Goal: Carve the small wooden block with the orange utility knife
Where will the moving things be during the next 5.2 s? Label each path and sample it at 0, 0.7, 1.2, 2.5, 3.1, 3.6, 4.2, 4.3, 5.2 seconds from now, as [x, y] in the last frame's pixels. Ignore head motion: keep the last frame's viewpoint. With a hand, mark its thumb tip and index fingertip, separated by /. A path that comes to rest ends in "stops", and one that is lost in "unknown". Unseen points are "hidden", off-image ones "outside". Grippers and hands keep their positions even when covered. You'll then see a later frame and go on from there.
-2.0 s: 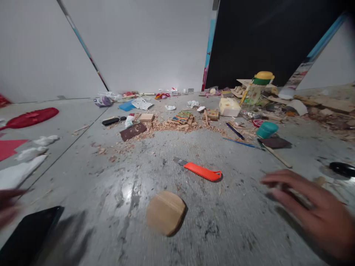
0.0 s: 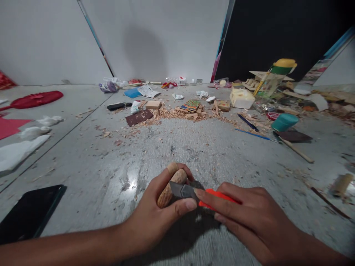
rounded wooden block: [172, 188] [173, 188] [175, 186] [220, 159] [208, 156] [207, 155] [207, 156] [206, 157] [207, 159]
orange utility knife: [209, 197] [211, 198] [220, 198] [252, 162] [249, 165] [243, 165] [242, 171] [242, 170] [238, 170]
left hand: [204, 201]/[192, 186] [191, 200]/[183, 177] [194, 193]/[193, 181] [242, 176]/[222, 143] [229, 174]/[223, 145] [242, 170]/[216, 150] [243, 178]/[219, 150] [241, 177]/[219, 150] [243, 179]/[228, 145]
right hand: [220, 211]/[194, 197] [224, 209]/[200, 192] [229, 206]/[208, 187] [233, 163]/[240, 172] [241, 171]/[229, 162] [234, 170]/[227, 156] [233, 177]/[222, 157] [234, 178]/[224, 156] [230, 175]/[218, 158]

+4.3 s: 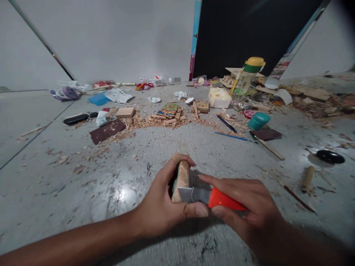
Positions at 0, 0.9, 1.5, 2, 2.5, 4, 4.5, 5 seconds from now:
rounded wooden block: [181, 181] [184, 182] [176, 183] [171, 183] [173, 180] [175, 182] [179, 181] [176, 178]
orange utility knife: [217, 198] [214, 196] [207, 197] [207, 195] [206, 197] [214, 200] [214, 200] [220, 189]
left hand: [215, 216]/[195, 172] [217, 214]/[204, 161] [208, 210]/[195, 171] [203, 208]/[191, 171] [205, 204]/[186, 168] [212, 207]/[182, 163] [211, 210]/[182, 162] [206, 191]/[180, 163]
right hand: [211, 204]/[200, 178] [207, 200]/[195, 179] [201, 203]/[187, 179] [201, 201]/[192, 176] [200, 202]/[190, 178] [208, 203]/[197, 183] [206, 204]/[195, 184] [213, 193]/[204, 175]

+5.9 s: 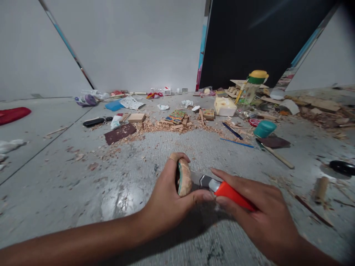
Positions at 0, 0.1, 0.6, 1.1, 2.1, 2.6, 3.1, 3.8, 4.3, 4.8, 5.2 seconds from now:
rounded wooden block: [184, 178] [183, 177] [189, 189] [188, 188] [187, 188] [187, 186] [185, 188] [191, 183] [166, 231] [164, 223] [165, 243]
orange utility knife: [224, 191] [225, 193] [219, 198] [218, 198] [219, 199] [219, 200] [222, 194] [227, 204] [230, 232] [212, 220] [211, 229]
left hand: [216, 191]/[188, 165] [220, 200]/[190, 163] [223, 214]/[211, 169] [222, 204]/[209, 182] [223, 204]/[209, 183] [224, 219]/[207, 176] [219, 200]/[202, 176] [228, 213]/[202, 167] [196, 250]/[176, 185] [187, 225]/[167, 221] outside/[190, 221]
right hand: [218, 193]/[209, 175] [218, 197]/[210, 179] [212, 200]/[202, 184] [212, 202]/[203, 183] [213, 200]/[204, 181] [213, 206]/[203, 188] [216, 197]/[207, 180] [218, 208]/[205, 188] [220, 237]/[207, 215] [205, 227]/[199, 223] [205, 239]/[194, 229]

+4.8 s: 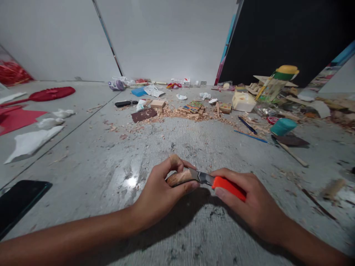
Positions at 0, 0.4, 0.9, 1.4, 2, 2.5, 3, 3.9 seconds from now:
rounded wooden block: [181, 178] [181, 191] [180, 190] [181, 233] [179, 186] [179, 190] [176, 188] hidden
orange utility knife: [220, 184] [217, 191] [215, 202] [240, 150] [216, 199] [215, 202] [225, 180] [242, 146]
left hand: [199, 182]/[183, 178] [198, 211]/[201, 181] [194, 216]/[197, 175] [194, 237]/[194, 197] [187, 205]/[190, 178] [184, 212]/[188, 183] [188, 205]/[189, 169] unknown
right hand: [213, 186]/[207, 186] [212, 195]/[203, 189] [212, 209]/[200, 193] [229, 156]/[222, 155] [214, 208]/[201, 187] [211, 207]/[198, 183] [219, 182]/[207, 169] [231, 153]/[227, 149]

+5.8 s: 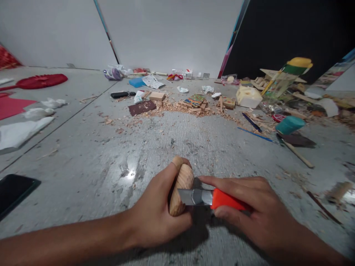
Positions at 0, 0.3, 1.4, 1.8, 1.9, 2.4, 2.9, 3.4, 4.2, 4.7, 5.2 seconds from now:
rounded wooden block: [181, 189] [202, 249] [180, 190] [177, 192] [178, 190] [177, 184] [177, 189] [177, 191] [177, 190] [180, 190] [179, 197]
orange utility knife: [219, 199] [257, 139] [218, 201] [220, 194] [215, 204] [213, 199] [212, 200] [218, 202] [220, 203] [216, 202] [219, 209]
left hand: [187, 210]/[190, 183] [189, 239]/[196, 198] [216, 212]/[195, 185] [209, 207]/[195, 178] [212, 217]/[195, 173] [208, 197]/[183, 176] [210, 209]/[187, 179] [210, 222]/[191, 182] [214, 224]/[188, 182] [200, 214]/[191, 173] [186, 218]/[187, 194]
right hand: [212, 209]/[198, 186] [243, 143]/[235, 141] [210, 203]/[197, 184] [214, 197]/[204, 180] [210, 207]/[200, 186] [209, 198]/[202, 180] [203, 203]/[196, 187] [210, 203]/[200, 188] [213, 204]/[203, 191] [208, 207]/[198, 191] [212, 215]/[200, 184]

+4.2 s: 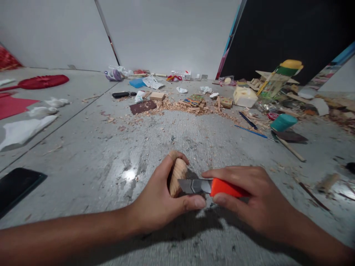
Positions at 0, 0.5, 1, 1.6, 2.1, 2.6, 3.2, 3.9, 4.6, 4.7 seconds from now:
rounded wooden block: [178, 177] [181, 180] [180, 184] [179, 182] [181, 178] [181, 180] [180, 176] [185, 183] stops
orange utility knife: [217, 188] [214, 188] [216, 191] [248, 146] [218, 186] [219, 183] [227, 168] [224, 186] [223, 188] [223, 188]
left hand: [211, 204]/[188, 171] [200, 200]/[190, 165] [186, 203]/[188, 182] [196, 206]/[190, 177] [202, 196]/[188, 174] [196, 199]/[186, 178] [206, 204]/[190, 168] [206, 202]/[190, 180] [197, 210]/[206, 190] [196, 213]/[205, 198]
right hand: [211, 188]/[202, 179] [207, 192]/[198, 179] [210, 197]/[199, 171] [243, 144]/[234, 136] [212, 191]/[202, 174] [215, 191]/[202, 168] [222, 167]/[212, 157] [218, 190]/[205, 173] [215, 193]/[203, 174] [218, 194]/[205, 174]

